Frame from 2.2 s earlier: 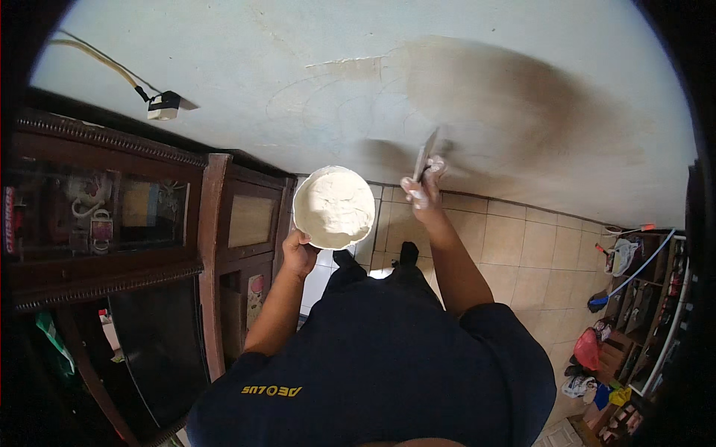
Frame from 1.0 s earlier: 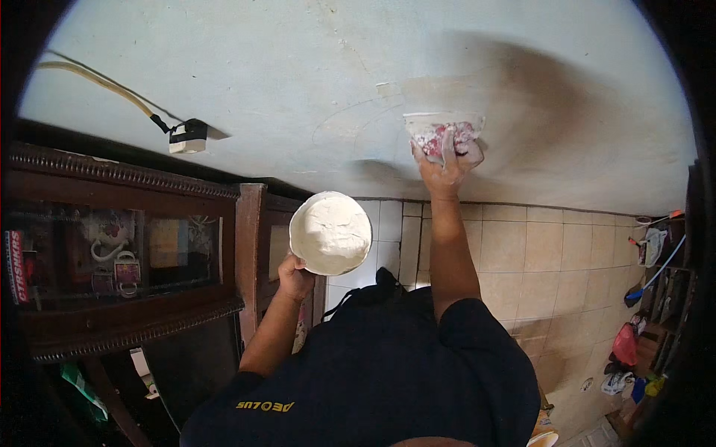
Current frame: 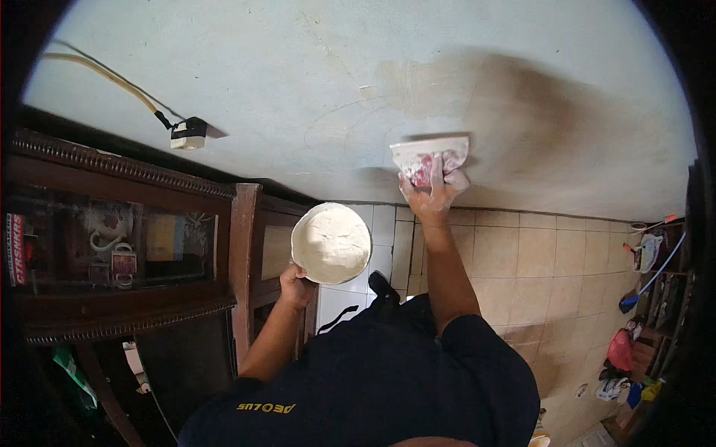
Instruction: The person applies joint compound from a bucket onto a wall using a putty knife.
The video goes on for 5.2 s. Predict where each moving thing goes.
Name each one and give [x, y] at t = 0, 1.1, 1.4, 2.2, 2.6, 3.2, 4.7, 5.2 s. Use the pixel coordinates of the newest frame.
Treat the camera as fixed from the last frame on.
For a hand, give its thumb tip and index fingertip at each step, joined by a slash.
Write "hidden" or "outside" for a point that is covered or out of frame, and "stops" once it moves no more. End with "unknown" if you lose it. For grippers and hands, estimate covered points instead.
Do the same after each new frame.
blue and white bowl of joint compound: [331, 242] [332, 239] [333, 237] [332, 235] [334, 232] [331, 236] [350, 228] [342, 239]
red plastic putty knife: [430, 160] [440, 142] [456, 134] [439, 169] [438, 116] [417, 90] [414, 190] [363, 227]
left hand: [302, 271]/[313, 245] [304, 267]/[317, 240] [304, 263]/[316, 238] [301, 262]/[316, 236] [300, 256]/[317, 230] [299, 261]/[315, 236] [321, 252]/[328, 227] [309, 251]/[321, 228]
right hand: [403, 172]/[432, 150] [418, 154]/[446, 133] [425, 153]/[469, 125] [414, 176]/[445, 158] [414, 130]/[444, 111] [391, 113]/[421, 93] [425, 212]/[414, 185] [392, 256]/[358, 205]

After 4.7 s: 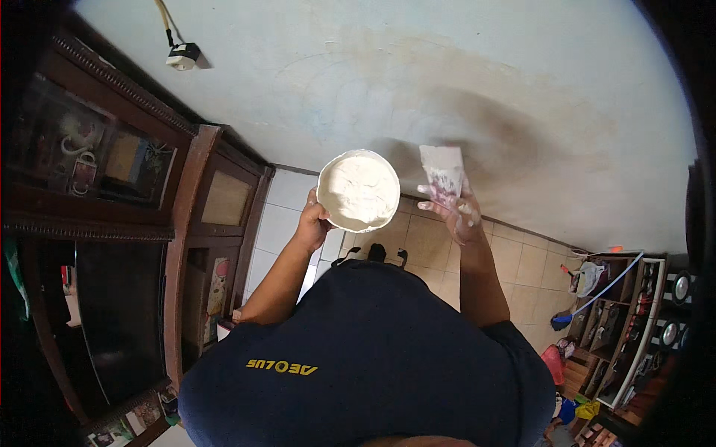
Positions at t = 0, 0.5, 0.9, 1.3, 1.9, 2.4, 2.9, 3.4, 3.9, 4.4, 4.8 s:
blue and white bowl of joint compound: [358, 191] [354, 202] [358, 202] [354, 197] [350, 199] [347, 200] [346, 198] [345, 200] [338, 211] [344, 214] [344, 216]
red plastic putty knife: [443, 175] [395, 199] [440, 169] [438, 172] [389, 192] [422, 181] [384, 204] [437, 190] [370, 181] [384, 165] [375, 182]
left hand: [326, 210]/[332, 184] [318, 209]/[329, 185] [319, 214]/[323, 189] [321, 211]/[318, 189] [320, 218]/[319, 197] [317, 217]/[311, 196] [324, 219]/[313, 194] [317, 213]/[310, 191] [317, 217]/[310, 192] [315, 207]/[316, 189] [321, 208]/[320, 189]
right hand: [453, 200]/[440, 169] [415, 231]/[398, 178] [444, 189]/[452, 144] [465, 180]/[436, 163] [384, 212]/[405, 177] [450, 188]/[424, 178] [379, 227]/[413, 188] [478, 196]/[433, 185] [396, 191]/[389, 192] [412, 164]/[398, 147] [397, 181]/[388, 172]

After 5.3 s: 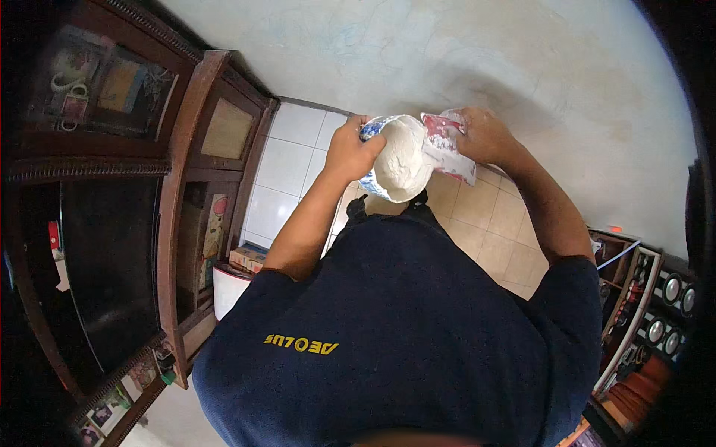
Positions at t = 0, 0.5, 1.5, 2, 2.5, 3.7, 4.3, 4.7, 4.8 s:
blue and white bowl of joint compound: [397, 159] [398, 148] [371, 141] [372, 135] [356, 149] [354, 157] [356, 158] stops
red plastic putty knife: [446, 145] [444, 156] [488, 111] [493, 92] [476, 76] [485, 62] [489, 47] [450, 84] [455, 79]
left hand: [378, 138]/[370, 124] [385, 131]/[368, 115] [339, 130]/[338, 123] [336, 129]/[340, 120] [322, 144]/[324, 134] [317, 154]/[327, 135] [321, 159]/[328, 140] stops
right hand: [454, 135]/[452, 119] [457, 145]/[452, 136] [504, 134]/[487, 119] [478, 121]/[477, 103] [472, 92]/[499, 84] [482, 70]/[494, 73] [483, 58]/[494, 61] [450, 87]/[463, 89] [454, 84]/[460, 86]

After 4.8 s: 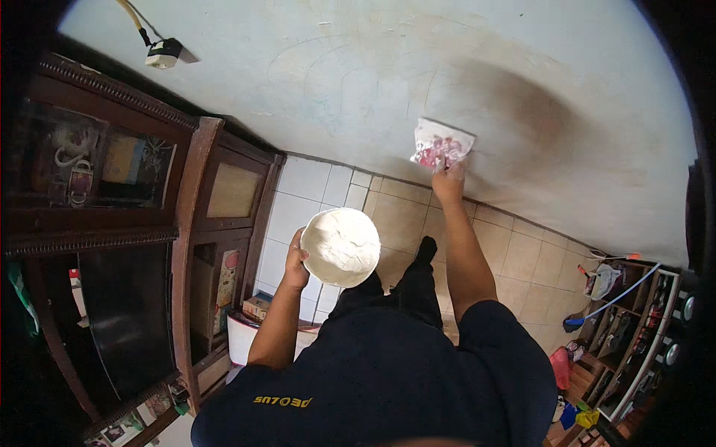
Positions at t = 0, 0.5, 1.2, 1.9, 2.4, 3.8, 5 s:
red plastic putty knife: [442, 145] [454, 107] [447, 115] [449, 104] [455, 62] [416, 129] [474, 102]
right hand: [440, 153]/[448, 152] [452, 116]/[474, 125] [450, 124]/[461, 134] [450, 116]/[464, 123] [463, 83]/[475, 80] [424, 138]/[428, 140] [480, 117]/[491, 119]

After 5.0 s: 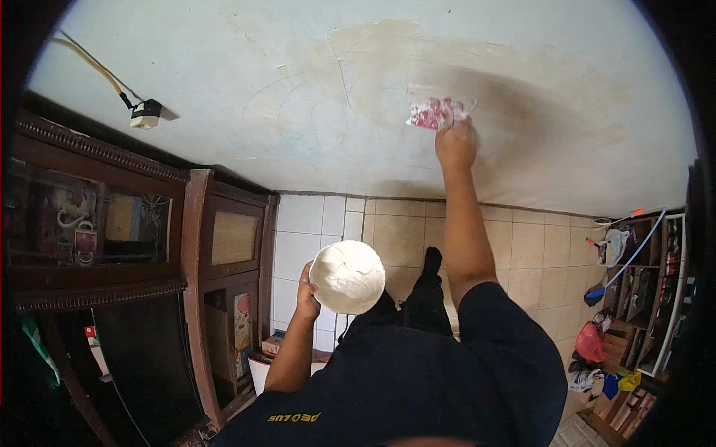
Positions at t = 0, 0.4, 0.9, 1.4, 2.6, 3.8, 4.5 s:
blue and white bowl of joint compound: [347, 277] [345, 278] [352, 276] [342, 279] [344, 267] [345, 261] [344, 259]
red plastic putty knife: [439, 108] [434, 161] [426, 139] [429, 86] [370, 257] [352, 245] [342, 249]
left hand: [315, 286]/[320, 260] [313, 285]/[319, 259] [319, 283]/[325, 257] [311, 288]/[317, 263] [313, 278]/[313, 251] [315, 272]/[315, 253] [317, 268]/[316, 250]
right hand: [447, 121]/[458, 121] [444, 168]/[449, 164] [428, 152]/[442, 150] [436, 105]/[446, 101] [386, 246]/[392, 236] [363, 236]/[356, 217] [349, 255]/[346, 230]

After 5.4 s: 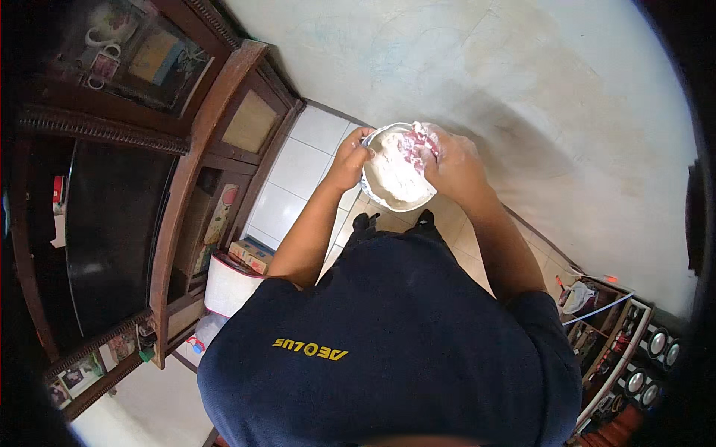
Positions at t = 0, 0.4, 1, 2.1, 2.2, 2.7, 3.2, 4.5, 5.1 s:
blue and white bowl of joint compound: [398, 168] [402, 173] [399, 169] [400, 140] [406, 136] [411, 133] [368, 141] [376, 148] [377, 151]
red plastic putty knife: [412, 151] [413, 150] [406, 156] [462, 136] [465, 134] [500, 125] [506, 104] [478, 108] [482, 90]
left hand: [370, 153]/[379, 138] [371, 151]/[383, 140] [374, 148]/[382, 141] [368, 129]/[375, 122] [375, 124]/[381, 117] [380, 119]/[385, 111] [339, 120]/[346, 116] [349, 130]/[356, 120] [350, 136]/[357, 122]
right hand: [421, 157]/[422, 134] [423, 152]/[423, 129] [418, 153]/[421, 131] [484, 146]/[458, 136] [493, 147]/[463, 138] [507, 157]/[502, 132] [466, 107]/[518, 116] [460, 107]/[492, 107] [461, 88]/[497, 89]

